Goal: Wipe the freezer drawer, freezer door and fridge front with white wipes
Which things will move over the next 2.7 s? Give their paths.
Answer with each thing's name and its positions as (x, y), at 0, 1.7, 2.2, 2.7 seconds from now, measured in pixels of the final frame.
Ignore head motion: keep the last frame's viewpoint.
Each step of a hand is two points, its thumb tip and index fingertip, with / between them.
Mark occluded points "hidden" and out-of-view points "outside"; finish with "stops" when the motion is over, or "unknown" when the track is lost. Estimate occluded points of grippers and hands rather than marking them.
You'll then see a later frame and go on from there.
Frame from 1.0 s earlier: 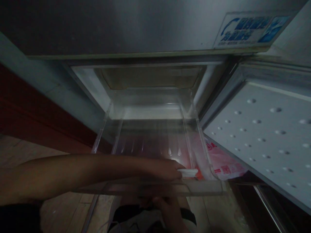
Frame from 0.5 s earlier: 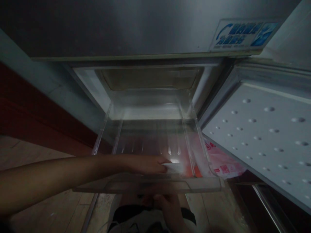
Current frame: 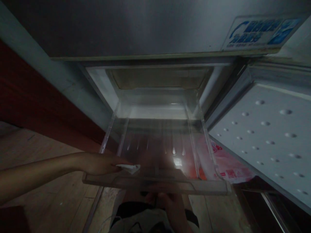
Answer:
white wipe: (128, 168) hidden (171, 168) hidden

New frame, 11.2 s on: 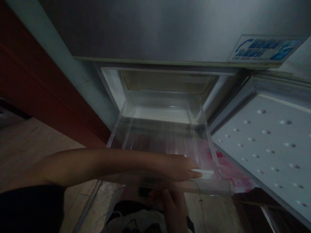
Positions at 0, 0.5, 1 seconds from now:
white wipe: (203, 173) (176, 171) (151, 168)

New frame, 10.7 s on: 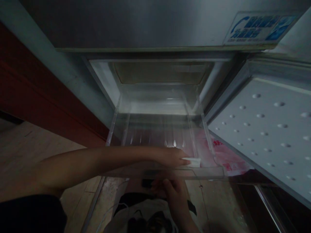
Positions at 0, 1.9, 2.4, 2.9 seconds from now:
right hand: (161, 177)/(155, 182) (160, 177)/(154, 181) (162, 177)/(160, 179) (162, 177)/(159, 175)

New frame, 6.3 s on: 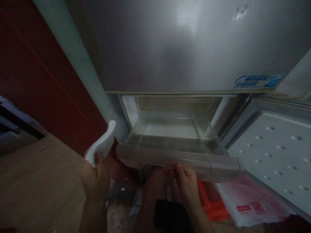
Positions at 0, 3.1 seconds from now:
white wipe: (101, 145) (210, 156)
clear plastic freezer drawer: (174, 144) (171, 136)
left hand: (102, 151)/(105, 142) (214, 164)/(222, 153)
right hand: (175, 163)/(167, 165) (208, 167)/(225, 156)

